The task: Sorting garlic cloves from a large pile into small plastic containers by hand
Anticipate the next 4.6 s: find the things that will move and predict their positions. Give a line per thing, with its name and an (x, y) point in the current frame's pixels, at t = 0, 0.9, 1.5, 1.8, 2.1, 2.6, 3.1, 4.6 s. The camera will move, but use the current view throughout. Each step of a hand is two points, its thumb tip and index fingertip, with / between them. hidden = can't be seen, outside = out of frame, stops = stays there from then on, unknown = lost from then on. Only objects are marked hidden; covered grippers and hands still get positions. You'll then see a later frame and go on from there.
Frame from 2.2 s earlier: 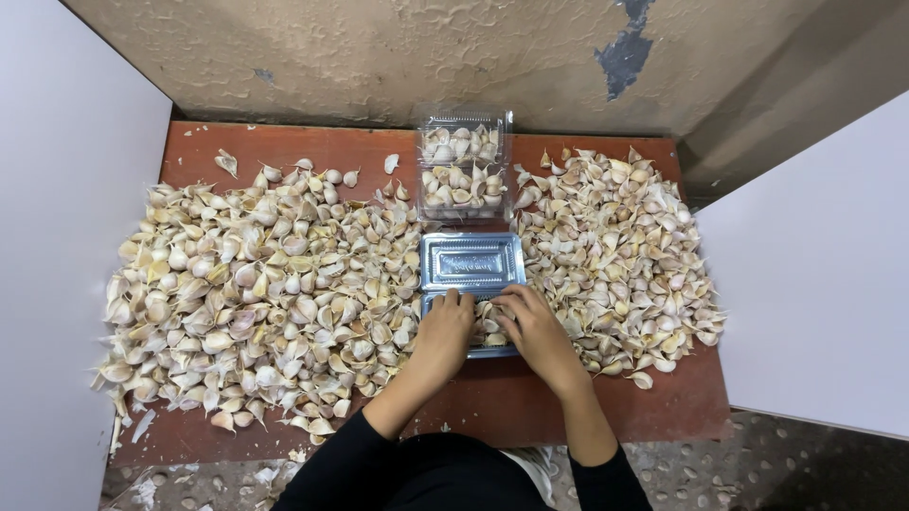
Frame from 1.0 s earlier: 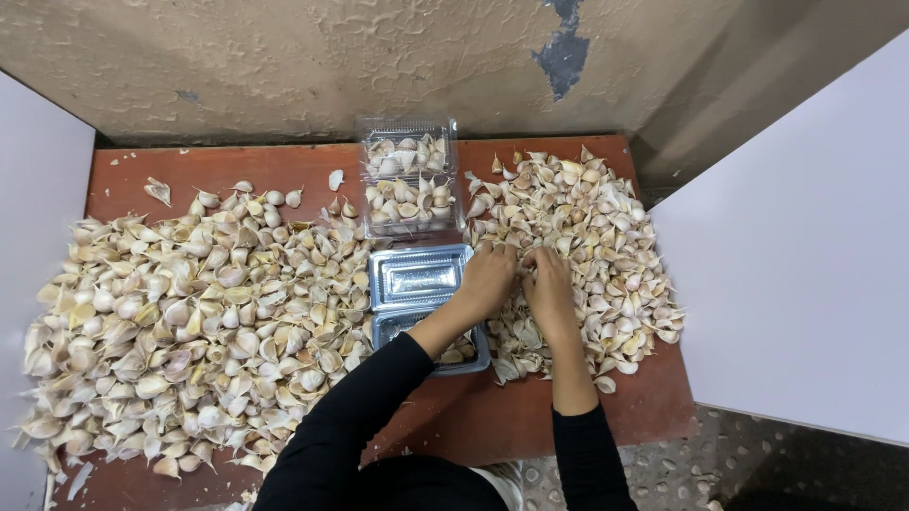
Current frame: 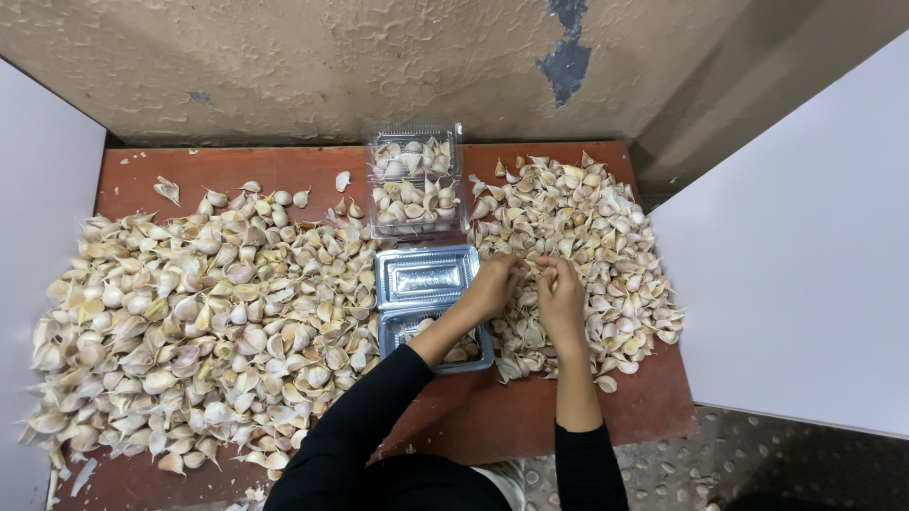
pale garlic clove: (533, 264) (539, 270) (490, 276) (452, 283) (422, 282) (427, 285) (400, 305) (396, 350)
yellowish garlic clove: hidden (506, 269) (422, 293) (393, 315) hidden hidden hidden hidden
left hand: (518, 278)/(523, 271) (519, 273)/(519, 269) (437, 302)/(440, 291) (407, 325)/(410, 314) (400, 342)/(409, 329) (400, 357)/(410, 350) (392, 317)/(386, 287) (396, 358)/(393, 354)
right hand: (541, 279)/(530, 264) (530, 303)/(539, 264) (494, 271)/(484, 274) (465, 273)/(445, 283) (434, 272)/(414, 281) (436, 278)/(418, 284) (408, 297)/(406, 312) (410, 350)/(400, 348)

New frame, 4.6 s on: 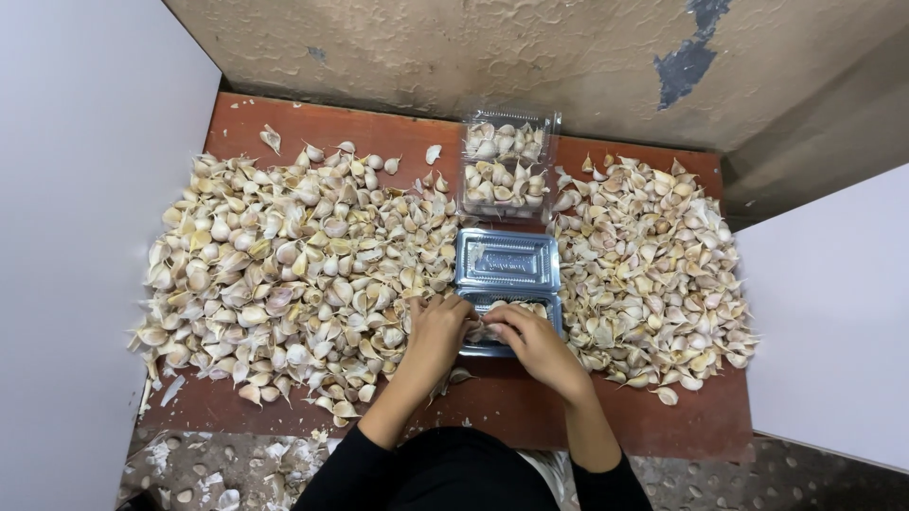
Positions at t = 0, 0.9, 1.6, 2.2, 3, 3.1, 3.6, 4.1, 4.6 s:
white garlic clove: hidden hidden hidden (434, 253) (464, 267) (474, 278) (483, 308) hidden hidden
left hand: (470, 333)/(469, 328) (482, 316)/(479, 309) (437, 283)/(437, 278) (421, 268)/(420, 258) (438, 257)/(444, 258) (424, 260)/(431, 244) (468, 315)/(468, 310) (458, 299)/(460, 293) (415, 218)/(420, 216)
right hand: (494, 327)/(483, 324) (472, 266)/(470, 253) (446, 254)/(438, 248) (436, 260)/(437, 257) (468, 276)/(464, 261) (479, 292)/(473, 277) (486, 318)/(486, 302) (484, 298)/(481, 293) (441, 233)/(431, 209)

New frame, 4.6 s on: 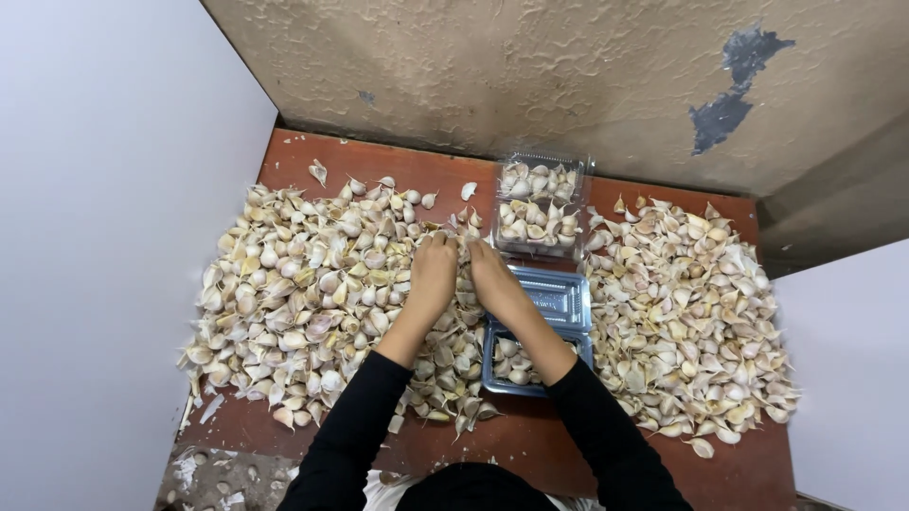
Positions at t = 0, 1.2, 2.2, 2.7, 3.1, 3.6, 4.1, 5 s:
pale garlic clove: hidden (486, 264) (529, 337) hidden hidden hidden hidden hidden
left hand: (449, 252)/(453, 251) (475, 271)/(475, 262) (525, 348)/(522, 347) (508, 343)/(506, 340) (514, 345)/(513, 345) (516, 353)/(518, 338) (483, 302)/(484, 295) (430, 265)/(427, 257)
right hand: (474, 269)/(466, 246) (487, 275)/(491, 265) (542, 346)/(540, 340) (531, 345)/(527, 331) (541, 345)/(538, 337) (534, 351)/(533, 338) (510, 312)/(507, 301) (462, 270)/(456, 251)

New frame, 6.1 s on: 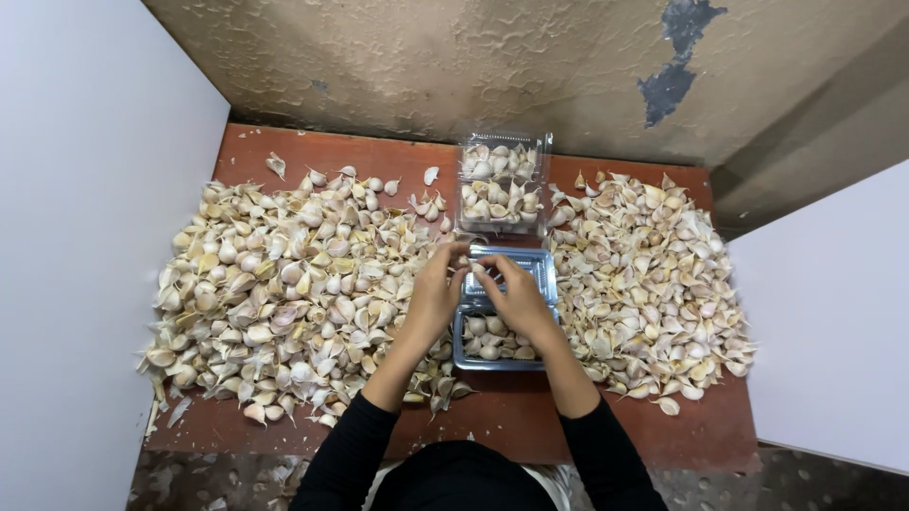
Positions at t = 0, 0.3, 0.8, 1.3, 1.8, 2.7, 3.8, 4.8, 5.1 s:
white garlic clove: (477, 268) (511, 317) (512, 330) hidden hidden hidden hidden hidden hidden
left hand: (467, 270)/(468, 248) (489, 330)/(502, 319) (496, 344)/(501, 333) (486, 313)/(488, 300) (477, 327)/(478, 313) (517, 349)/(524, 310) (522, 354)/(510, 340) (507, 336)/(503, 332) (521, 342)/(523, 334)
right hand: (478, 274)/(477, 265) (514, 322)/(510, 312) (515, 335)/(511, 329) (518, 338)/(517, 333) (510, 348)/(508, 337) (526, 351)/(527, 342) (546, 332)/(546, 328) (534, 351)/(538, 341) (546, 342)/(549, 337)

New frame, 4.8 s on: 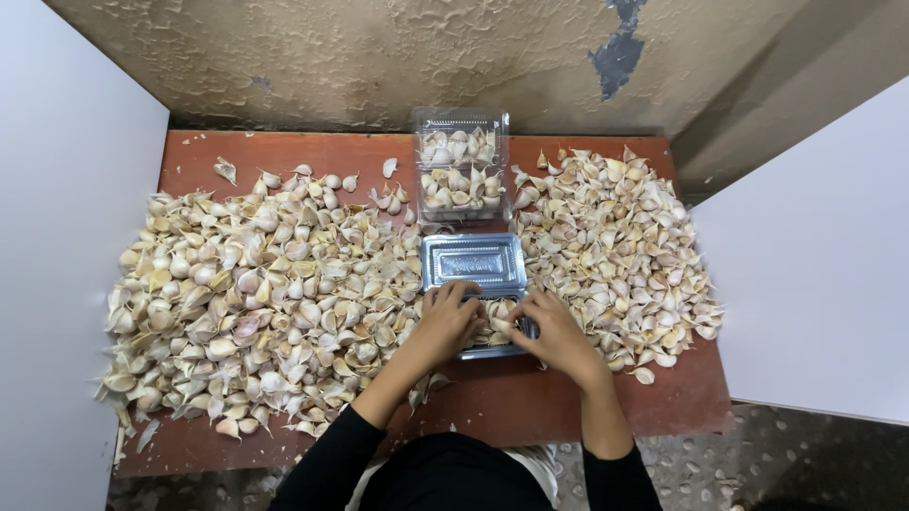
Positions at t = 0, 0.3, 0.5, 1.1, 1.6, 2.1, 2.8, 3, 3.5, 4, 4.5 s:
left hand: (481, 324)/(476, 321) (495, 329)/(495, 321) (493, 328)/(492, 321) (436, 292)/(420, 271) (448, 294)/(425, 276) (451, 296)/(432, 276) (444, 257)/(434, 258) (445, 258)/(433, 253) (437, 261)/(430, 238) (445, 253)/(431, 244) (445, 241)/(437, 246)
right hand: (507, 338)/(510, 327) (519, 327)/(521, 322) (516, 324)/(518, 316) (524, 296)/(530, 278) (518, 293)/(525, 275) (519, 289)/(527, 273) (523, 274)/(526, 262) (522, 275)/(524, 262) (510, 255)/(510, 230) (508, 257)/(508, 241) (512, 255)/(501, 231)

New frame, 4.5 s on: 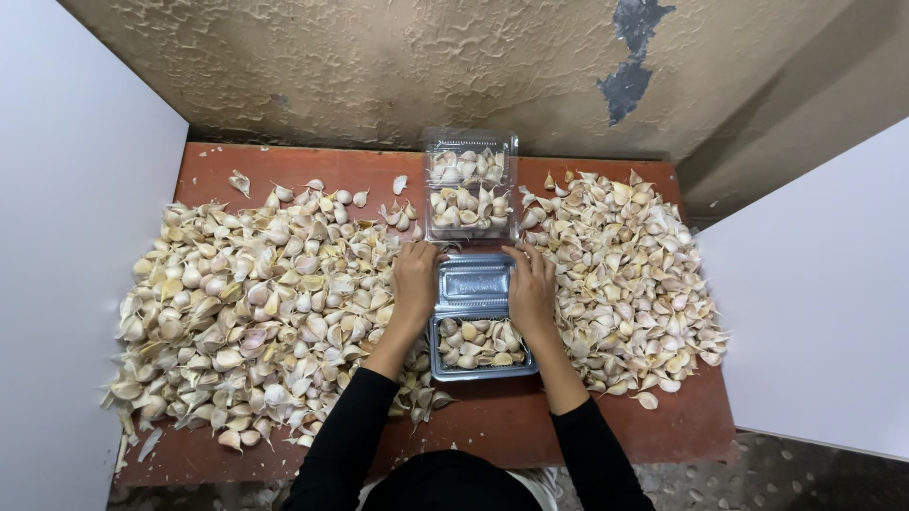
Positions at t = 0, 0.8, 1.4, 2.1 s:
left hand: (448, 258)/(440, 262) (463, 272)/(459, 274) (479, 303)/(478, 283) (454, 287)/(478, 278)
right hand: (514, 274)/(503, 250) (512, 275)/(508, 268) (516, 272)/(510, 259) (534, 260)/(522, 257)

